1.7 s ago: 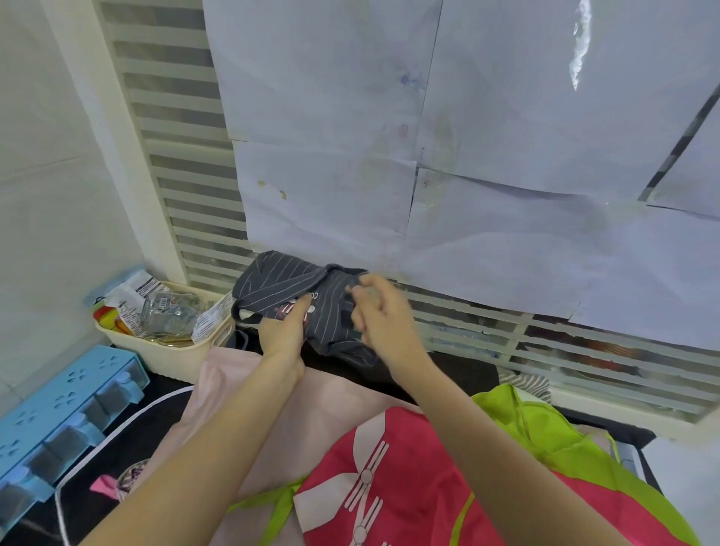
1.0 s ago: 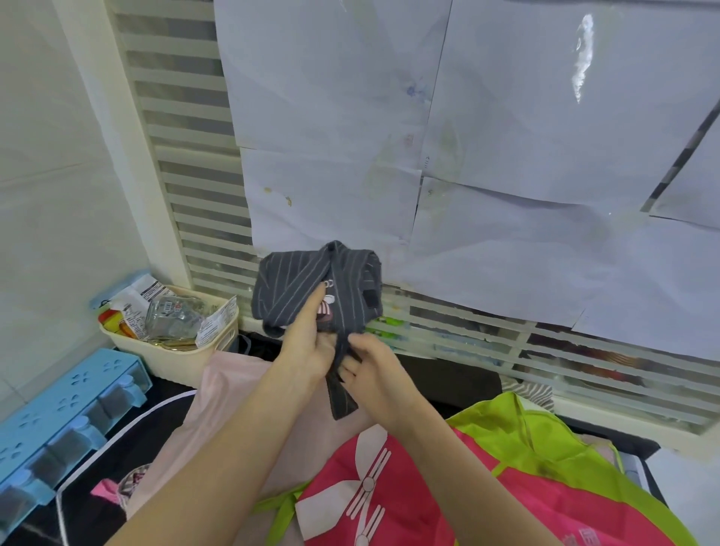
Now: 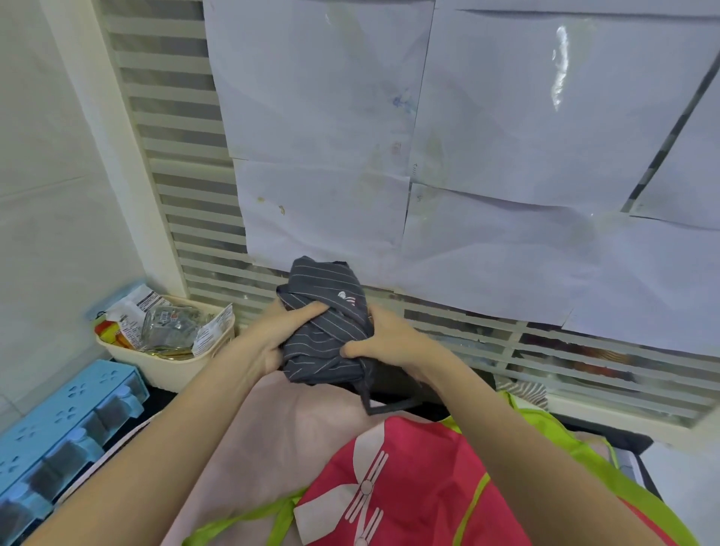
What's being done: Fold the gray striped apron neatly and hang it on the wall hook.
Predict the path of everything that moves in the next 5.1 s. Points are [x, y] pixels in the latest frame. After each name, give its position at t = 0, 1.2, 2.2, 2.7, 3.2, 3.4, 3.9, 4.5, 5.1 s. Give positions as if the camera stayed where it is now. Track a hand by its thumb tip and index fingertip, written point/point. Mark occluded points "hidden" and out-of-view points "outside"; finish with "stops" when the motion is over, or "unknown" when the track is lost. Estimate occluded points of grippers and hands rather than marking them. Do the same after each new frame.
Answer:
gray striped apron: [324, 321] [275, 330] [363, 319] [369, 317] [351, 308] [349, 317] [368, 395] [359, 322] [353, 353]
left hand: [333, 307]/[326, 295] [266, 333]/[262, 308] [329, 325]/[344, 331] [374, 311]/[364, 295] [358, 303]/[357, 290] [346, 324]/[359, 303] [370, 414]/[392, 397] [362, 321]/[366, 307] [367, 344]/[373, 333]
right hand: [340, 351]/[337, 321] [418, 291]/[412, 295] [361, 300]/[353, 305] [380, 300]/[384, 298] [394, 269]/[389, 274] [381, 261]/[362, 261] [361, 302]/[352, 316] [418, 288]/[399, 263] [389, 327]/[376, 317]

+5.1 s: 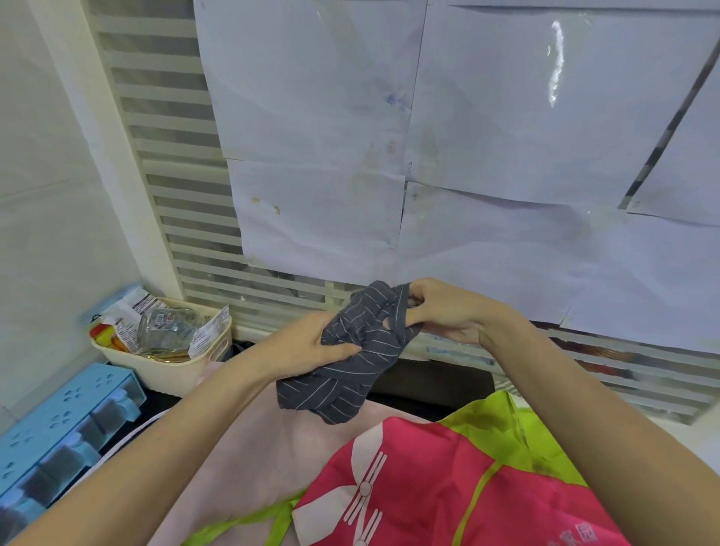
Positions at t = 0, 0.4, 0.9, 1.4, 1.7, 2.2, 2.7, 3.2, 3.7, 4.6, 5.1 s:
gray striped apron: [349, 355] [381, 439] [397, 437] [403, 421] [371, 388] [363, 385] [299, 317] [208, 247] [137, 187] [13, 167] outside
left hand: [363, 345]/[369, 334] [385, 327]/[406, 327] [350, 343]/[340, 346] [365, 347]/[351, 351] [348, 340]/[334, 340] [336, 321]/[330, 318] [267, 275]/[258, 275] [145, 209]/[214, 239] [24, 197]/[112, 182] outside outside
right hand: [385, 328]/[372, 318] [379, 380]/[358, 351] [374, 358]/[352, 354] [398, 352]/[374, 345] [390, 337]/[374, 335] [379, 314]/[370, 311] [287, 292]/[290, 288] [235, 283]/[208, 225] [197, 155]/[196, 157] [19, 130]/[47, 139] outside

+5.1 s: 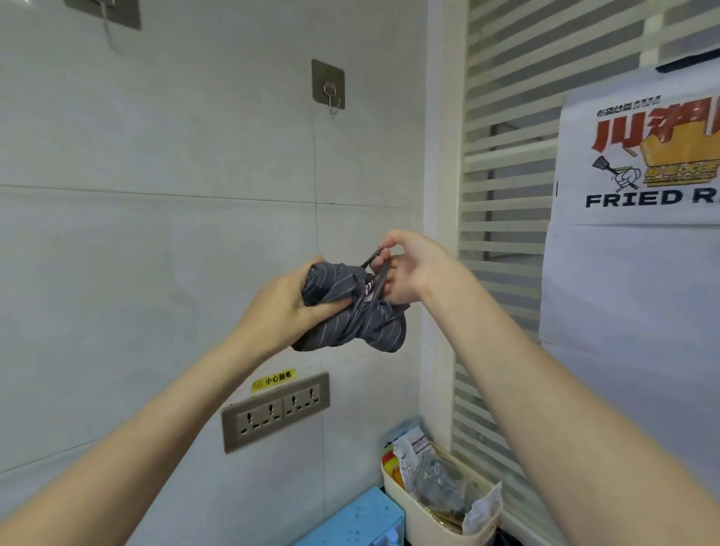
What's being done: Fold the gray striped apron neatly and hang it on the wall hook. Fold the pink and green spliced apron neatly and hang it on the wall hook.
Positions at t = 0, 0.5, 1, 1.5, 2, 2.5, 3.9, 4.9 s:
gray striped apron: [351, 310] [208, 131] [100, 57] [92, 80] [101, 71] [106, 69] hidden hidden
left hand: [359, 296]/[339, 285] [180, 98]/[175, 84] [51, 12]/outside [41, 27]/[36, 23] [91, 85]/[99, 49] [99, 121]/outside outside outside
right hand: [375, 252]/[383, 255] [229, 83]/[214, 71] outside [149, 81]/[164, 61] [137, 91]/[141, 43] [179, 119]/[142, 82] outside outside

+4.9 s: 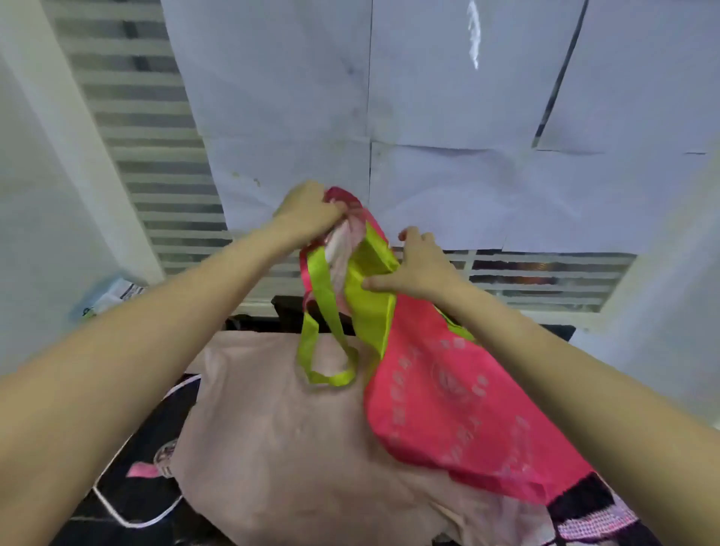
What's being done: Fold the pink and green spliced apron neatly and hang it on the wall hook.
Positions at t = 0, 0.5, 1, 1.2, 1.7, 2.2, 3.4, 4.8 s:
pink and green apron: [422, 355] [388, 213] [541, 159] [510, 171] [417, 368] [429, 389] [404, 418] [423, 398]
left hand: [343, 207]/[331, 222] outside outside [285, 23]/[267, 38] [252, 315]/[245, 310] [334, 414]/[346, 380] [289, 520]/[325, 452] [312, 428]/[307, 408]
right hand: [360, 279]/[398, 240] [372, 237]/[394, 225] [632, 88]/[657, 76] [567, 56]/[573, 47] [412, 311]/[412, 311] [400, 380]/[399, 382] [461, 517]/[425, 460] [393, 394]/[393, 403]

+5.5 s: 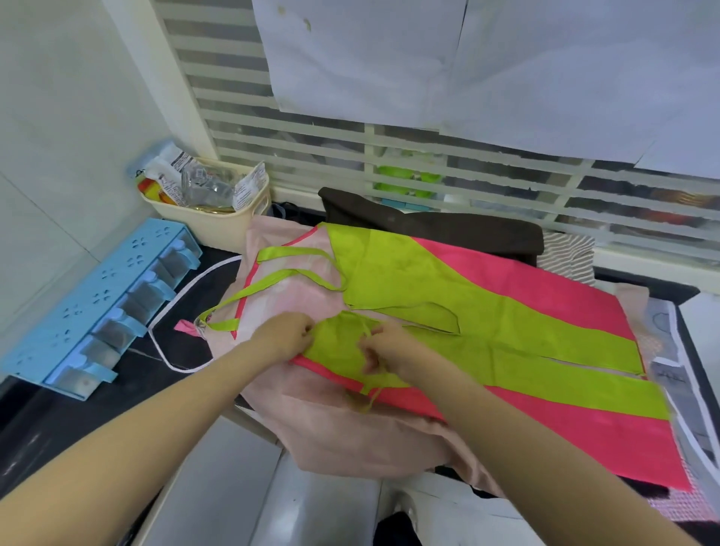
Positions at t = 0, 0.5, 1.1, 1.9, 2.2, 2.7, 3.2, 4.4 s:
pink and green apron: [450, 343] [451, 341] [422, 334] [430, 338] [433, 335] [431, 333] [449, 336] [436, 354]
left hand: [310, 334]/[305, 336] [305, 315]/[310, 306] [256, 363]/[260, 357] [243, 340]/[257, 349] [292, 315]/[301, 307] [299, 277]/[288, 250] [394, 254]/[406, 244] [346, 327]/[351, 318]
right hand: [357, 349]/[363, 347] [472, 316]/[478, 316] [338, 388]/[328, 330] [356, 346]/[349, 345] [326, 351]/[339, 353] [453, 275]/[451, 245] [461, 288]/[456, 275] [400, 350]/[411, 330]

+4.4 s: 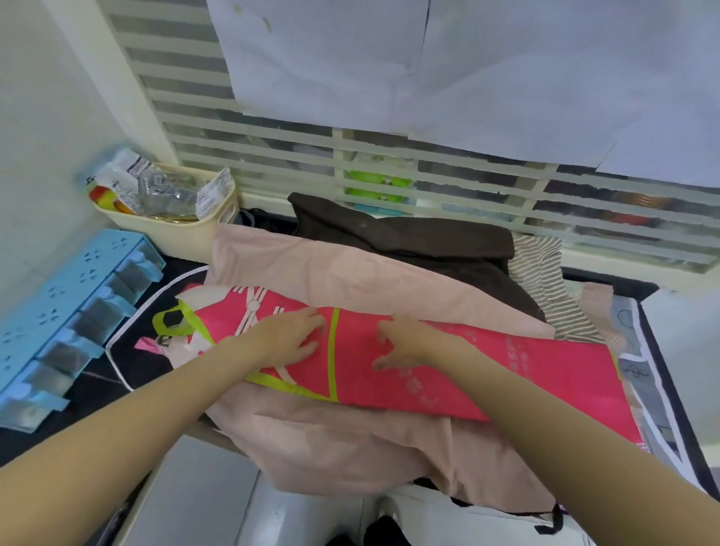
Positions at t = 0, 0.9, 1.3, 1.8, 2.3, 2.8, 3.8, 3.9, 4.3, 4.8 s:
pink and green apron: [411, 362] [419, 350] [408, 356] [422, 344] [417, 337] [389, 323] [419, 305] [419, 305] [420, 292] [418, 280]
left hand: [319, 340]/[324, 329] [277, 278]/[267, 281] [296, 279]/[289, 281] [270, 312]/[284, 266] [287, 220]/[308, 254] [221, 216]/[213, 206] [358, 323]/[358, 329] [357, 317]/[358, 323] [362, 298]/[372, 292] [348, 282]/[348, 290]
right hand: [375, 360]/[385, 339] [396, 312]/[393, 303] [316, 314]/[311, 303] [352, 282]/[345, 275] [353, 284]/[340, 279] [320, 255]/[309, 257] [450, 387]/[440, 346] [450, 391]/[441, 346] [453, 325]/[451, 320] [472, 309]/[464, 312]

